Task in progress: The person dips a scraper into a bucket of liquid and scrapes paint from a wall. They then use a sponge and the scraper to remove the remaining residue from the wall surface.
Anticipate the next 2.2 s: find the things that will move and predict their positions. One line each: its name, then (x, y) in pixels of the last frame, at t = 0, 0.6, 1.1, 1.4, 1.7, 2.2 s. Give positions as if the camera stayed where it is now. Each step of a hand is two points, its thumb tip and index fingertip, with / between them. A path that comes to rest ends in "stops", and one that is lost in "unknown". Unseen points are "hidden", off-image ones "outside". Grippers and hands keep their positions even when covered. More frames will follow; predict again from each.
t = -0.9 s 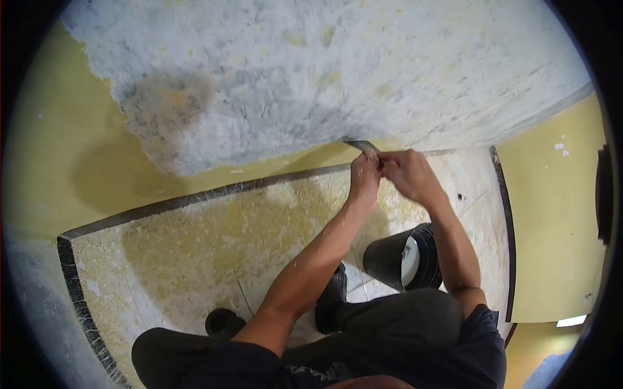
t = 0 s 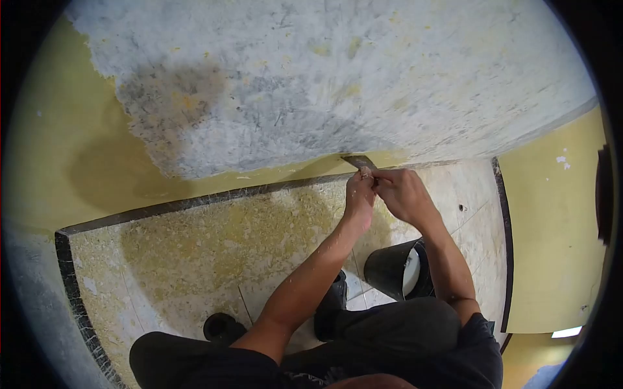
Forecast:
metal paint scraper: (364, 164) (363, 161) (359, 167) (357, 163) (351, 165) (348, 165)
left hand: (371, 168)/(376, 169) (367, 160)/(378, 170) (361, 163)/(374, 173) (359, 165)/(373, 175) (352, 168)/(365, 179) (350, 163)/(365, 173)
right hand: (386, 183)/(377, 177) (388, 185)/(378, 175) (380, 185)/(371, 175) (378, 190)/(371, 174) (372, 195)/(364, 179) (371, 193)/(361, 177)

